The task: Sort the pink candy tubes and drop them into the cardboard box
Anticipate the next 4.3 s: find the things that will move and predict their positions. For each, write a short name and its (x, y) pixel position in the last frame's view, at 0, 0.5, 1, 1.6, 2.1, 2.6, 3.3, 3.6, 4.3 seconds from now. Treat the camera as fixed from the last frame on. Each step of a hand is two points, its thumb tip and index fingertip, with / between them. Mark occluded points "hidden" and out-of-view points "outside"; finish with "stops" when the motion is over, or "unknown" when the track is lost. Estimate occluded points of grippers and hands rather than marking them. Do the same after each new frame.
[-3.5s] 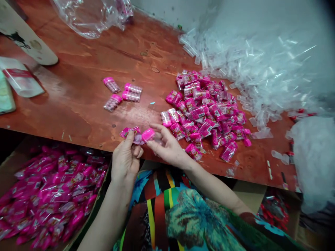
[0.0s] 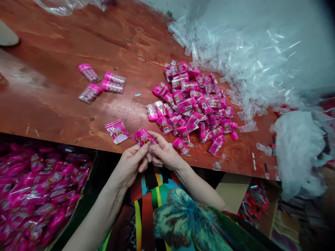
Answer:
pink-capped candy tube: (144, 139) (173, 114) hidden hidden hidden hidden hidden hidden hidden
pink-capped candy tube: (90, 93) (90, 93) (90, 93) (90, 93) (90, 93) (90, 93) (99, 94) (103, 95) (153, 132)
pink printed wrapper sleeve: (143, 137) (173, 114) hidden hidden hidden hidden hidden hidden hidden
pink printed wrapper sleeve: hidden (148, 148) (146, 142) (145, 143) (134, 141) (94, 128) (58, 112) (75, 117) (135, 124)
left hand: (153, 145)/(150, 157) (142, 140)/(145, 141) (142, 146)/(142, 150) (151, 146)/(146, 149) (145, 142)/(139, 152) (106, 124)/(105, 143) (76, 110)/(68, 125) (88, 111)/(81, 124) (139, 119)/(131, 131)
right hand: (149, 145)/(143, 134) (179, 118)/(173, 111) (151, 144)/(152, 145) (148, 143)/(152, 145) (141, 139)/(142, 131) (106, 124)/(109, 131) (72, 92)/(86, 87) (103, 100)/(95, 90) (151, 124)/(151, 119)

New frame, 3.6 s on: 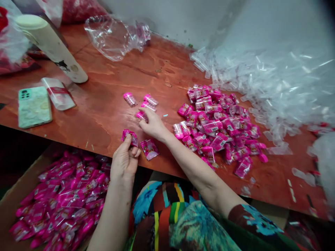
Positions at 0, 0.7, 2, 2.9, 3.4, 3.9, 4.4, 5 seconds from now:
pink-capped candy tube: (142, 116) (185, 150) (183, 143) (181, 148) (178, 146) hidden hidden hidden
pink-capped candy tube: (149, 107) (149, 107) (149, 107) (149, 107) (149, 107) (149, 107) (145, 106) (174, 136)
pink printed wrapper sleeve: (130, 137) (174, 144) (179, 140) (179, 142) (177, 143) hidden hidden hidden
pink printed wrapper sleeve: hidden hidden hidden hidden hidden (153, 149) (147, 145) (156, 147)
left hand: (136, 131)/(129, 141) (174, 139)/(167, 149) (190, 145)/(181, 153) (189, 148)/(183, 157) (184, 145)/(177, 155) (189, 148)/(187, 148) (153, 155)/(160, 141) (161, 155)/(161, 149)
right hand: (142, 120)/(136, 112) (185, 144)/(181, 138) (180, 147)/(179, 137) (182, 145)/(178, 138) (181, 154)/(176, 141) (212, 136)/(204, 133) (145, 106)/(142, 104) (163, 139)/(167, 135)

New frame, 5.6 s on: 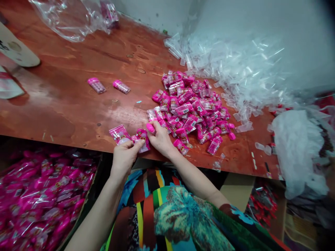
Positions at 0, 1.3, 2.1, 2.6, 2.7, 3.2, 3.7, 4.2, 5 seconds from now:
pink-capped candy tube: (152, 129) (158, 131) (151, 143) (151, 139) (148, 136) (148, 137) hidden hidden hidden
pink printed wrapper sleeve: (141, 140) (140, 137) (142, 132) (144, 133) (146, 135) (147, 135) hidden hidden hidden
pink printed wrapper sleeve: hidden hidden hidden hidden hidden hidden (146, 132) (138, 129) (89, 119)
left hand: (147, 139)/(136, 152) (141, 133)/(137, 139) (150, 135)/(148, 149) (151, 136)/(150, 150) (154, 138)/(153, 152) (153, 138)/(151, 150) (138, 141)/(140, 146) (145, 135)/(141, 146) (93, 113)/(94, 123)
right hand: (146, 131)/(145, 127) (149, 134)/(154, 130) (147, 142)/(145, 133) (151, 142)/(148, 134) (153, 140)/(148, 134) (149, 142)/(148, 134) (150, 135)/(149, 132) (142, 133)/(142, 124) (110, 90)/(106, 92)

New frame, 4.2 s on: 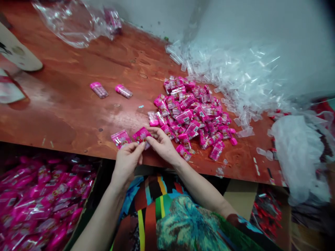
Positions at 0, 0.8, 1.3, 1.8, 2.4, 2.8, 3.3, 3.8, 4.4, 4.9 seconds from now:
pink-capped candy tube: (124, 91) (118, 90) (124, 111) (147, 140) (155, 148) (150, 147) (145, 141) hidden hidden hidden
pink-capped candy tube: (99, 89) (99, 89) (99, 89) (99, 89) (99, 89) (99, 89) (99, 89) (99, 89) (107, 100) (148, 144)
pink printed wrapper sleeve: (142, 136) (94, 127) (105, 130) (130, 138) (143, 138) (143, 140) (144, 140) hidden hidden hidden
pink printed wrapper sleeve: hidden hidden hidden hidden hidden hidden (122, 140) (116, 141) (118, 139) (132, 148)
left hand: (150, 143)/(145, 154) (99, 121)/(99, 130) (110, 123)/(105, 135) (134, 131)/(131, 141) (154, 138)/(148, 154) (155, 140)/(149, 155) (153, 139)/(149, 153) (126, 146)/(131, 137) (126, 149)/(132, 140) (142, 150)/(143, 146)
right hand: (146, 140)/(147, 131) (115, 97)/(111, 99) (120, 115)/(124, 116) (142, 144)/(146, 139) (146, 154)/(149, 138) (151, 151)/(150, 141) (148, 149)/(147, 142) (129, 102)/(124, 100) (102, 103)/(106, 104) (139, 152)/(142, 142)

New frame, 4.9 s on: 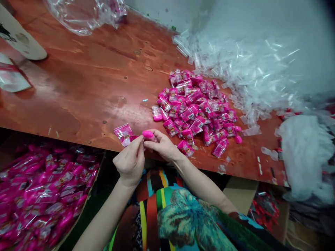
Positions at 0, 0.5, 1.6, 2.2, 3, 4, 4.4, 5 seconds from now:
pink-capped candy tube: (150, 136) (164, 139) (163, 149) (160, 149) (157, 149) (154, 145) (142, 140) (135, 105)
pink printed wrapper sleeve: (134, 139) (150, 141) (149, 142) (152, 140) (150, 140) (153, 144) (141, 139) (135, 105)
left hand: (144, 142)/(145, 138) (158, 144)/(151, 156) (152, 136)/(145, 149) (161, 142)/(157, 150) (163, 143)/(159, 155) (165, 151)/(158, 163) (158, 152)/(153, 151) (115, 152)/(120, 156)
right hand: (141, 144)/(144, 135) (155, 146)/(159, 137) (162, 151)/(159, 146) (160, 151)/(158, 139) (159, 149)/(158, 139) (161, 147)/(153, 139) (141, 139)/(140, 143) (124, 134)/(126, 122)

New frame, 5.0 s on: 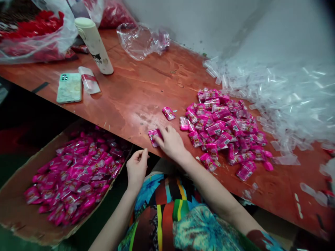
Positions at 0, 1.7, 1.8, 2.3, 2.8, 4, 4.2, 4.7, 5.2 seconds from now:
pink printed wrapper sleeve: (154, 137) (284, 180) (289, 186) hidden hidden hidden hidden hidden hidden
bunch of wrapped pink candy tubes: (198, 132) (198, 132) (198, 132) (204, 129) (173, 112) (146, 117) (122, 127) (83, 164) (84, 168)
left hand: (148, 149)/(150, 153) (196, 143)/(199, 118) (198, 151)/(201, 123) (203, 139)/(199, 116) (169, 111)/(166, 104) (146, 103)/(143, 101) (110, 113)/(108, 109) unknown
right hand: (156, 135)/(158, 125) (258, 177)/(280, 175) (235, 169)/(264, 163) (200, 147)/(220, 132) (169, 125)/(176, 107) (150, 133)/(151, 109) (128, 143)/(122, 117) (96, 161)/(85, 155) (134, 163)/(130, 161)

